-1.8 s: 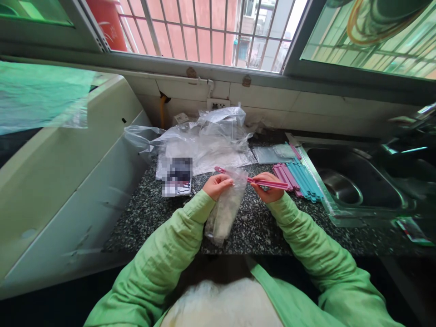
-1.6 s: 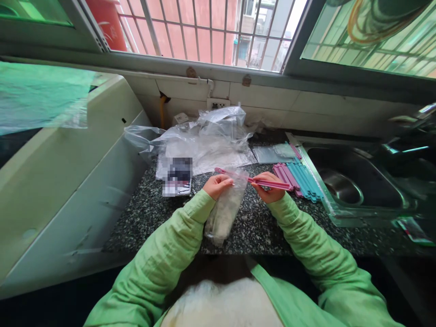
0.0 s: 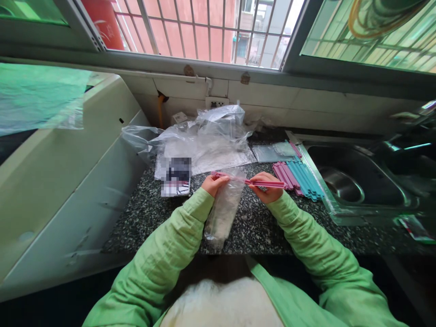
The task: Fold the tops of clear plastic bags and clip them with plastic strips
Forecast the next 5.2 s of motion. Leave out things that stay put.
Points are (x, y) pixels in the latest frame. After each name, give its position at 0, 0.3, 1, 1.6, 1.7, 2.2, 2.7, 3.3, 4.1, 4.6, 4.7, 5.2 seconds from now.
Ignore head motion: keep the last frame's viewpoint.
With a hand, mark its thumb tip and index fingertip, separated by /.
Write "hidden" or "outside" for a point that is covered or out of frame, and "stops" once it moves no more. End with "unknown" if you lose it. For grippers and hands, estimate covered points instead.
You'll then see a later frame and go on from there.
pink plastic sealing clip: (247, 181) (247, 181) (245, 180) (241, 180) (240, 180) (236, 179) (235, 179) stops

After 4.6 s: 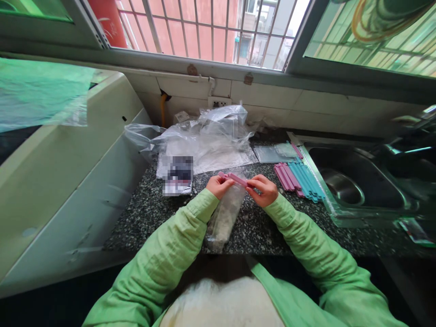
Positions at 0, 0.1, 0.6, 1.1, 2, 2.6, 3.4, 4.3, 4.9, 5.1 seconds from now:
narrow folded clear plastic bag: (225, 211) (226, 211) (225, 210) (224, 210) (223, 211) (223, 224) (224, 224) (224, 224) (225, 220) (226, 219)
left hand: (239, 180)/(234, 184) (239, 180)/(234, 184) (238, 181)/(235, 183) (236, 181)/(234, 182) (233, 174)/(227, 181) (242, 185)/(235, 189) (242, 185)/(236, 189) (242, 185)/(236, 191) (240, 182)/(234, 189) (239, 180)/(234, 186)
right hand: (248, 187)/(244, 184) (247, 187)/(244, 184) (246, 188)/(244, 184) (246, 188)/(244, 186) (245, 189)/(243, 187) (239, 190)/(241, 193) (239, 191)/(240, 193) (240, 191)/(240, 193) (240, 189)/(241, 190) (241, 189)/(242, 190)

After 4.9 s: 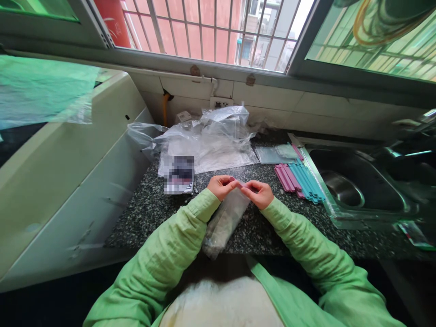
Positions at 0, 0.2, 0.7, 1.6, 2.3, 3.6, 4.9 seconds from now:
pink plastic sealing clip: (239, 183) (241, 183) (244, 178) (249, 174) (257, 167) (265, 161) (256, 169)
narrow folded clear plastic bag: (225, 220) (226, 218) (232, 210) (236, 205) (242, 195) (249, 187) (241, 199)
left hand: (241, 182)/(235, 188) (240, 180)/(234, 186) (245, 189)/(239, 193) (247, 192)/(240, 198) (247, 192)/(239, 200) (247, 194)/(230, 200) (248, 195)/(236, 202)
right hand: (241, 189)/(242, 190) (241, 189)/(243, 190) (248, 184)/(249, 184) (252, 178)/(252, 180) (258, 172)/(260, 172) (268, 167)/(268, 167) (259, 174)/(259, 173)

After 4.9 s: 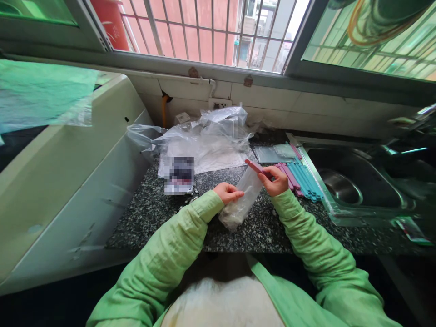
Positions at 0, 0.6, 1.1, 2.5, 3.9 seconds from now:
pink plastic sealing clip: (255, 168) (247, 176) (245, 177) (235, 171) (219, 159)
narrow folded clear plastic bag: (241, 198) (236, 207) (235, 209) (237, 201) (231, 183)
left hand: (247, 194)/(236, 202) (246, 187)/(237, 196) (245, 187)/(235, 194) (230, 170)/(225, 174) (213, 162)/(211, 166)
right hand: (258, 174)/(258, 172) (250, 180)/(251, 180) (248, 181)/(249, 181) (241, 185)/(244, 188) (245, 199)/(249, 199)

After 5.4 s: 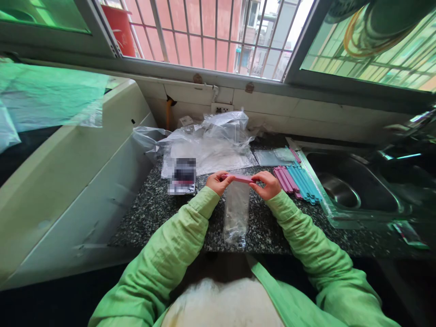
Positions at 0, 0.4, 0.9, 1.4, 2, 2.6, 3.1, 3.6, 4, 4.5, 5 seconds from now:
pink plastic sealing clip: (239, 179) (243, 175) (289, 146) (296, 147) hidden hidden hidden (292, 154) stops
narrow folded clear plastic bag: (237, 212) (238, 207) (267, 164) (276, 154) (273, 157) stops
wide clear plastic bag: hidden hidden hidden (266, 132) (263, 130) (266, 121) (278, 153) (248, 199) (242, 212) (237, 212) (236, 214)
left hand: (238, 176)/(232, 180) (243, 184)/(236, 188) (261, 172)/(253, 173) (268, 156)/(265, 158) (257, 142)/(255, 139) (262, 134)/(258, 121) (263, 154)/(264, 152) (235, 209)/(236, 206) (230, 224)/(231, 220) (223, 230)/(226, 224) (223, 233)/(226, 226)
right hand: (249, 182)/(250, 181) (251, 181)/(251, 179) (288, 154)/(289, 155) (290, 153)/(292, 154) (268, 128)/(268, 124) (273, 125)/(272, 127) (279, 159)/(278, 162) (251, 220)/(252, 219) (266, 195)/(265, 196) (261, 193)/(259, 189) (259, 194)/(258, 194)

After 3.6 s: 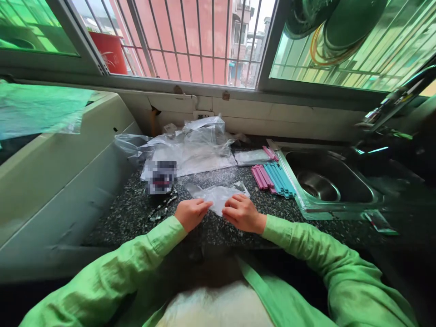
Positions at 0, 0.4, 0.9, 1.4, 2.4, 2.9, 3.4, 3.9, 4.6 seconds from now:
wide clear plastic bag: (218, 195) (212, 207) (209, 208) (209, 210) (208, 212) (206, 188) (203, 204) (204, 209) (207, 217)
left hand: (209, 206)/(212, 204) (202, 221)/(206, 217) (197, 227)/(201, 222) (196, 229)/(202, 224) (178, 212)/(179, 201) (170, 187)/(171, 186) (169, 239)/(172, 234) (177, 250)/(179, 248) (158, 230)/(161, 223)
right hand: (223, 215)/(225, 215) (240, 192)/(240, 193) (238, 191)/(238, 188) (237, 193)/(236, 193) (238, 193)/(239, 194) (255, 166)/(255, 167) (262, 215)/(259, 217) (261, 229)/(259, 232) (243, 188)/(242, 188)

